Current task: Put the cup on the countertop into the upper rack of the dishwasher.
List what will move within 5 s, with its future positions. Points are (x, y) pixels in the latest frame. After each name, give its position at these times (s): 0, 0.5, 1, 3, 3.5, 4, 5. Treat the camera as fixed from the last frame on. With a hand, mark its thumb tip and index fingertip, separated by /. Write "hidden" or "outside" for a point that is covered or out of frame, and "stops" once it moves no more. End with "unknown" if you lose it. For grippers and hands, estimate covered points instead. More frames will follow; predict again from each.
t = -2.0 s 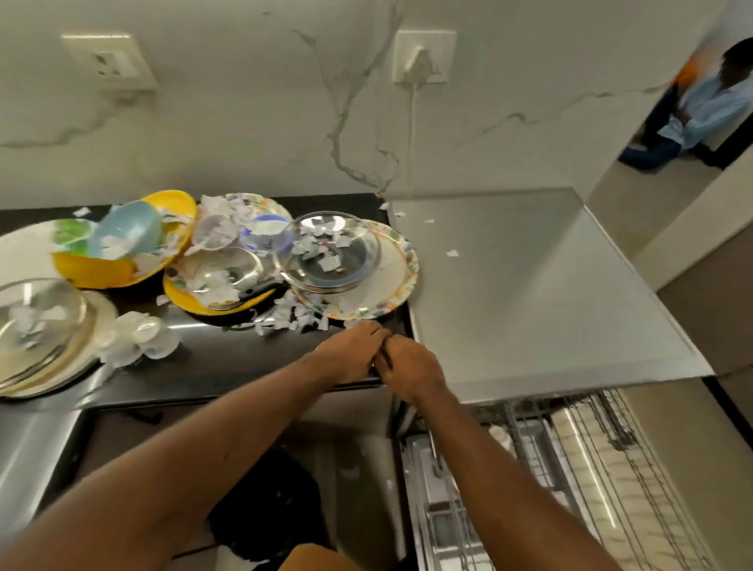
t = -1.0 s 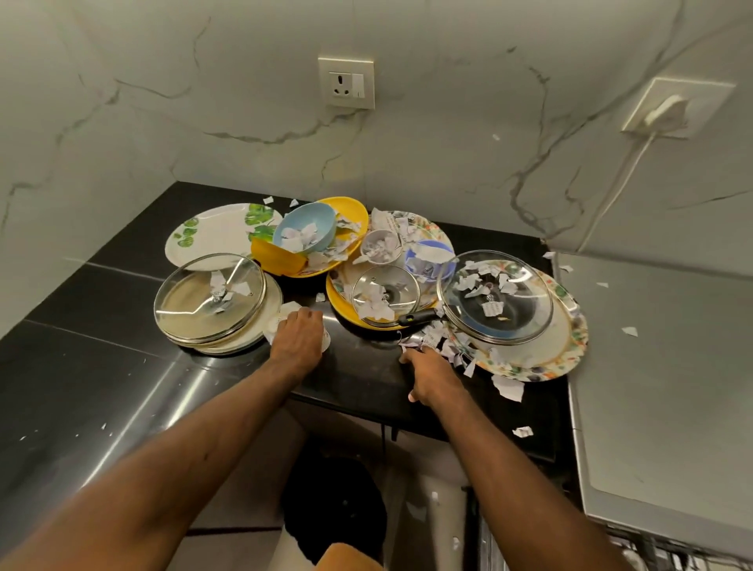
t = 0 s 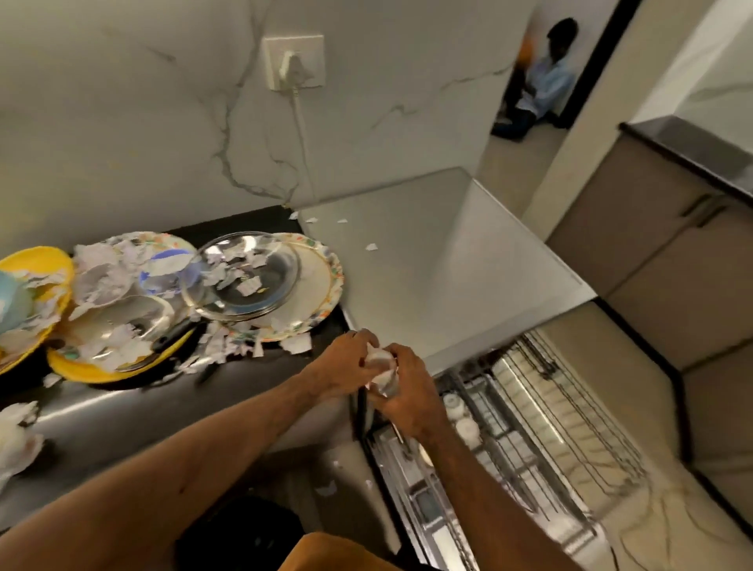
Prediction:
small white cup: (381, 369) (487, 429) (463, 470) hidden (483, 456) hidden hidden
left hand: (391, 365)/(381, 353) (412, 381)/(442, 360) (409, 384)/(444, 357) unknown
right hand: (372, 392)/(391, 356) (480, 447)/(491, 409) (469, 484)/(471, 453) unknown

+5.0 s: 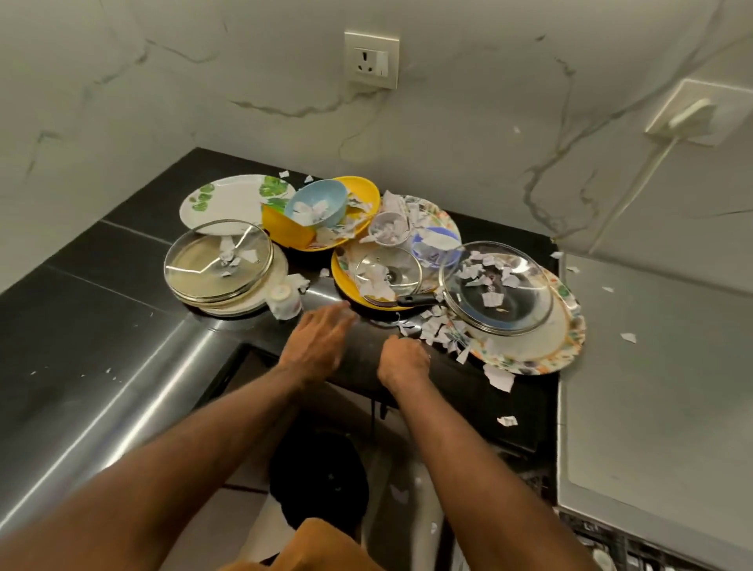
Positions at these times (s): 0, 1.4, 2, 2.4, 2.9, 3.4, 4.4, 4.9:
small white cup: (284, 300) (436, 371) outside outside outside outside outside hidden
left hand: (337, 347)/(344, 308) (444, 395)/(442, 359) (636, 553)/(640, 547) outside outside outside outside outside
right hand: (391, 369)/(398, 344) (421, 389)/(443, 356) outside outside outside outside outside outside

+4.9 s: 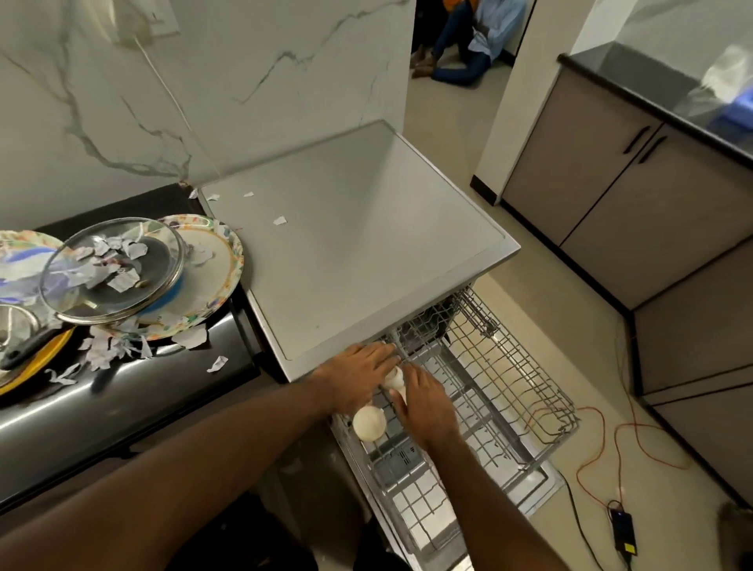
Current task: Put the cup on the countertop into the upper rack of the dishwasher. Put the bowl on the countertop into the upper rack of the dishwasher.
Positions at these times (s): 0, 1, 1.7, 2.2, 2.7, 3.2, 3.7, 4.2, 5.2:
left hand: (373, 396)/(399, 351) (91, 367)/(95, 330) (54, 339)/(42, 300) (50, 345)/(41, 312) (4, 335)/outside outside outside outside outside
right hand: (391, 387)/(403, 362) (139, 369)/(141, 354) (162, 280)/(156, 310) (139, 296)/(141, 310) (105, 316)/(118, 367) (66, 388)/(78, 376) (67, 390)/(74, 374) (77, 402)/(78, 382) outside

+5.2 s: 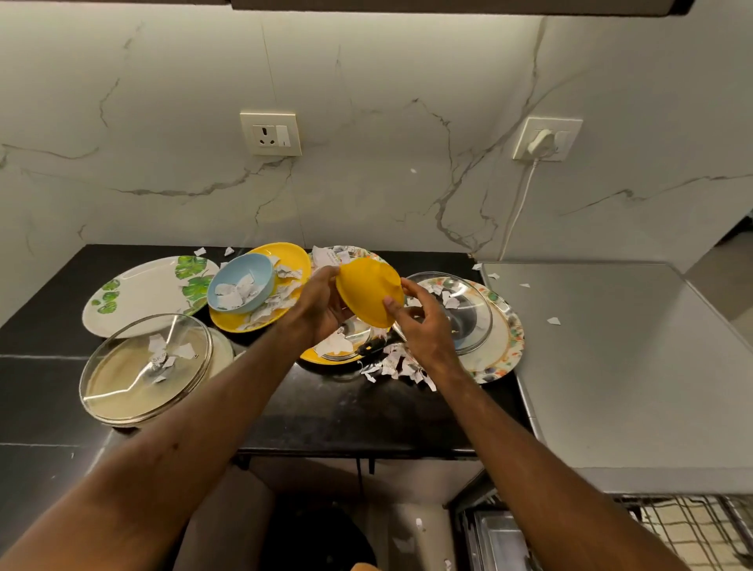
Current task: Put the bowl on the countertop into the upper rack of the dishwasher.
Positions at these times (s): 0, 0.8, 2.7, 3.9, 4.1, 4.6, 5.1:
yellow bowl: (369, 291) (566, 371) (704, 535) (695, 528) stops
left hand: (343, 268)/(349, 278) (569, 326)/(564, 341) outside/(748, 464) (627, 471)/(648, 429) (556, 426)/(570, 388) (370, 351)/(371, 325) (272, 305)/(266, 313)
right hand: (390, 298)/(405, 280) (600, 374)/(613, 374) (718, 543)/(742, 540) (687, 472)/(684, 473) (585, 435)/(584, 435) (383, 417)/(374, 400) (366, 411)/(343, 377)

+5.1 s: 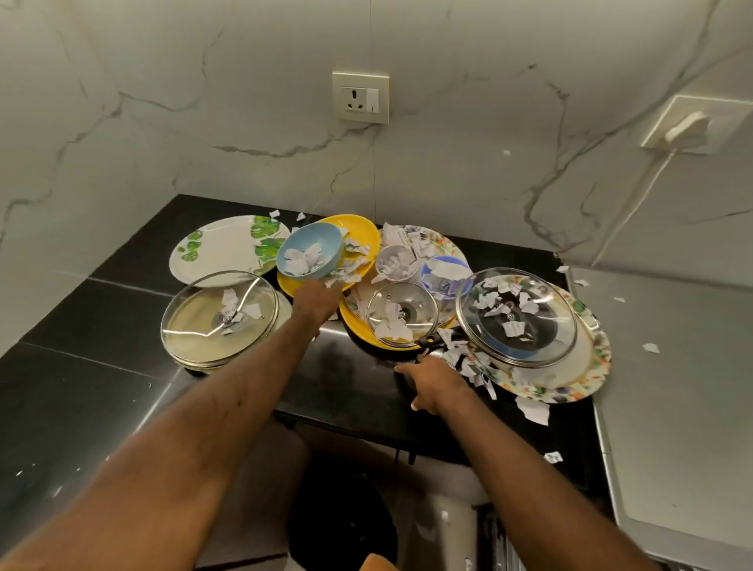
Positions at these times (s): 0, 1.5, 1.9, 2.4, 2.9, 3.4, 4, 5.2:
light blue bowl: (311, 251) (358, 233) (436, 259) (454, 254) (475, 254) (573, 320) outside outside
left hand: (338, 280)/(330, 286) (350, 258)/(352, 251) (415, 231)/(426, 252) (427, 244)/(423, 234) (454, 246)/(449, 229) (569, 287)/(572, 284) outside outside
right hand: (417, 404)/(397, 364) (393, 364)/(403, 364) (441, 249)/(454, 239) (443, 296)/(441, 284) (474, 300)/(475, 296) (638, 312)/(580, 309) outside outside

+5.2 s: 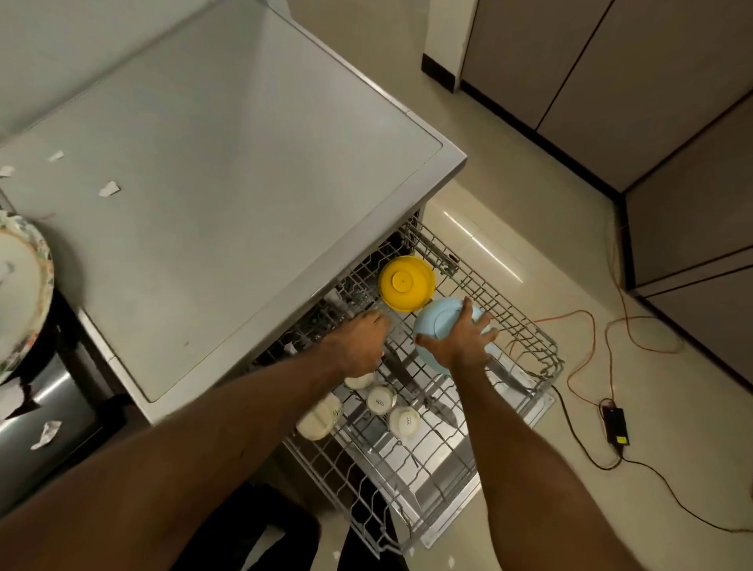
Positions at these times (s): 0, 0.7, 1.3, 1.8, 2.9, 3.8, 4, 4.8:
left hand: (379, 347)/(386, 322) (379, 348)/(391, 314) (294, 352)/(292, 274) outside outside outside outside outside
right hand: (413, 340)/(466, 302) (418, 342)/(473, 311) (263, 343)/(317, 263) outside outside outside outside outside

